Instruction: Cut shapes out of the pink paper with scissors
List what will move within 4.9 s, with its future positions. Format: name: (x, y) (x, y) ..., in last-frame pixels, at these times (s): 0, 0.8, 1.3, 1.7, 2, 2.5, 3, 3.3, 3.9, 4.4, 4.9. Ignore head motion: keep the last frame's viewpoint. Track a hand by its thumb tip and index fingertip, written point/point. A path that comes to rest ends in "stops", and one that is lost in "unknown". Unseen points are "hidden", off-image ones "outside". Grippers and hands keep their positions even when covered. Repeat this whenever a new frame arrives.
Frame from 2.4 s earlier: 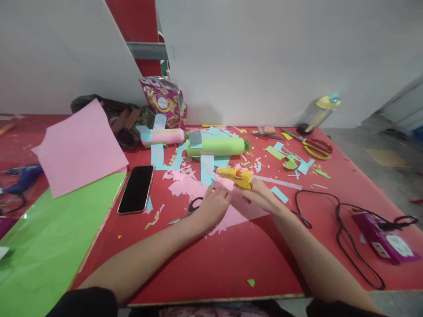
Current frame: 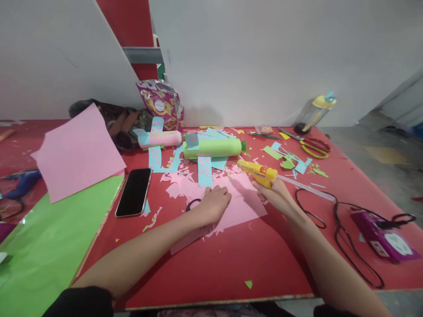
yellow hot glue gun: (263, 174) (264, 176) (262, 177) (261, 177) (261, 177) (262, 178) (264, 177) (262, 176) (254, 177) (259, 181) (259, 181)
black-handled scissors: (191, 208) (191, 208) (191, 208) (191, 208) (191, 208) (191, 208) (191, 208) (191, 208) (190, 217) (182, 202) (174, 193)
left hand: (225, 203)/(226, 205) (225, 204)/(226, 205) (198, 177)/(200, 179) (199, 178)/(200, 182) (201, 179)/(202, 182) (199, 177)/(201, 178) (196, 184)/(202, 184) (200, 191)/(203, 191) (196, 223)/(204, 212) (190, 207)/(193, 196) (174, 181)/(177, 177)
right hand: (253, 182)/(259, 193) (254, 185)/(259, 193) (254, 185)/(258, 195) (253, 185)/(257, 195) (253, 185)/(259, 197) (254, 186)/(261, 197) (255, 184)/(261, 194) (262, 185)/(266, 176) (253, 185)/(254, 179) (213, 218)/(211, 216) (225, 200)/(220, 197)

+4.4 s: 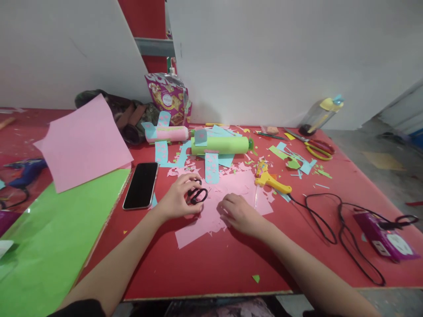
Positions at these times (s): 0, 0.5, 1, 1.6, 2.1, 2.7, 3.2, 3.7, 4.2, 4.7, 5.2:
black-handled scissors: (192, 197) (184, 188) (182, 185) (182, 185) (182, 185) (182, 184) (182, 184) (182, 185) (186, 189) (190, 194) (183, 195)
pink paper strip: (192, 232) (192, 232) (192, 232) (192, 232) (192, 232) (192, 232) (192, 232) (192, 232) (192, 232) (192, 232) (204, 222)
left hand: (200, 202)/(202, 191) (185, 175)/(186, 172) (181, 169)/(182, 172) (180, 169)/(184, 173) (179, 169)/(184, 172) (179, 169)/(184, 172) (179, 169)/(184, 172) (180, 169)/(183, 173) (197, 191)/(196, 185) (197, 197)/(195, 193) (194, 228)/(199, 233)
right hand: (221, 214)/(219, 213) (232, 197)/(227, 194) (240, 193)/(230, 190) (230, 205)/(221, 204) (237, 200)/(227, 196) (236, 194)/(231, 190) (226, 221)/(222, 216) (226, 219)/(226, 223) (220, 225)/(213, 226) (226, 217)/(219, 218) (228, 214)/(224, 217)

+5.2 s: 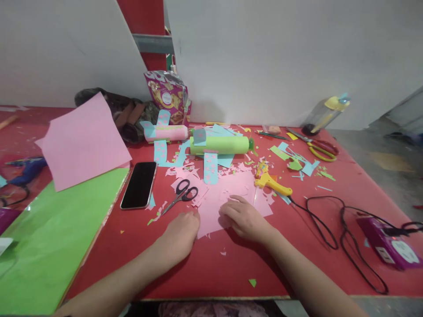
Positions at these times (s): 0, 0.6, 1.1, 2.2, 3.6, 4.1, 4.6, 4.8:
black-handled scissors: (180, 196) (180, 196) (180, 196) (180, 196) hidden hidden (195, 187) (221, 179)
pink paper strip: (202, 224) (199, 199) (198, 204) (220, 202) (214, 205) (220, 206) (228, 206) (227, 199)
left hand: (190, 229)/(196, 234) (186, 224)/(195, 225) (205, 201)/(204, 199) (223, 197)/(225, 202) (226, 194)/(220, 199) (233, 193)/(225, 201) (236, 200)/(231, 204) (232, 194)/(230, 197)
right hand: (225, 216)/(221, 219) (225, 215)/(223, 221) (232, 201)/(228, 205) (227, 193)/(227, 198) unknown

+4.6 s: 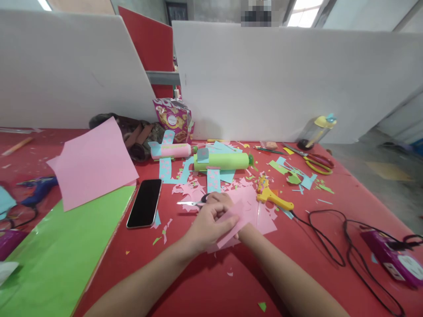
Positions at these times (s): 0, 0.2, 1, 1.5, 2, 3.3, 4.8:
black-handled scissors: (199, 203) (224, 195) (229, 214) (230, 215) (230, 214) (227, 220) (237, 212)
pink paper strip: (233, 223) (231, 217) (212, 196) (216, 202) (216, 202) (211, 196) (215, 221)
left hand: (240, 217)/(235, 221) (236, 211)/(234, 214) (216, 188)/(216, 191) (219, 196)/(223, 192) (219, 195)/(220, 185) (210, 197)/(216, 182) (215, 222)/(226, 191)
right hand: (214, 197)/(209, 193) (225, 208)/(230, 209) (228, 224)/(229, 219) (234, 224)/(229, 221) (234, 224)/(232, 222) (226, 228)/(236, 224) (228, 225)/(238, 214)

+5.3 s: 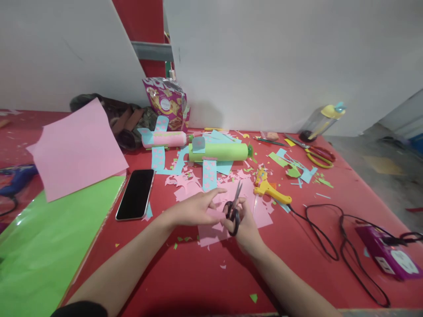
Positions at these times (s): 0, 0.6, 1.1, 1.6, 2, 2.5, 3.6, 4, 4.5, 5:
black-handled scissors: (234, 207) (254, 201) (248, 201) (250, 201) (252, 201) (254, 201) (225, 211) stops
pink paper strip: (217, 217) (231, 197) (230, 200) (232, 199) (232, 200) (232, 200) (220, 176) stops
left hand: (218, 220)/(228, 193) (238, 204)/(235, 218) (231, 214)/(223, 221) (231, 206)/(223, 216) (229, 206)/(220, 214) (230, 205)/(224, 213) (218, 185)/(215, 193) stops
right hand: (222, 220)/(235, 208) (238, 204)/(253, 202) (232, 209)/(247, 203) (234, 208)/(249, 203) (236, 205)/(251, 202) (238, 205)/(254, 202) (224, 222)/(226, 215) (227, 217)/(228, 214) (221, 216)/(229, 214) (220, 218)/(231, 216)

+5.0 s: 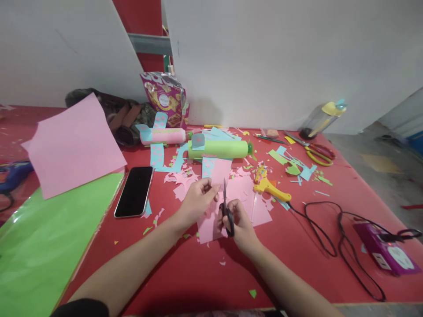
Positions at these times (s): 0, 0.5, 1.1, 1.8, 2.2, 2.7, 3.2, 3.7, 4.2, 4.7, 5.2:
black-handled scissors: (225, 207) (226, 209) (222, 214) (217, 220) (216, 223) (215, 229) (217, 230) (216, 230) (231, 202) (242, 199) (248, 199)
pink paper strip: (221, 175) (225, 179) (223, 183) (215, 193) (214, 206) (209, 218) (206, 225) (206, 231) hidden hidden hidden
small pink paper cutout: hidden hidden hidden hidden hidden hidden hidden hidden (206, 201) (224, 206) (222, 202)
left hand: (219, 184)/(216, 193) (221, 190)/(214, 197) (214, 192)/(203, 198) (198, 201)/(187, 203) (198, 209)/(188, 209) (190, 218)/(184, 217) (185, 219)/(181, 213) (189, 221)/(182, 213) (211, 208)/(200, 209) (231, 207)/(222, 211) (223, 200)/(217, 206)
right hand: (220, 215)/(230, 213) (227, 216)/(230, 214) (224, 225)/(229, 219) (213, 232)/(226, 222) (216, 239)/(224, 227) (214, 245)/(225, 229) (215, 245)/(228, 227) (213, 243)/(228, 228) (227, 207)/(237, 208) (228, 206)/(243, 202) (236, 205)/(250, 202)

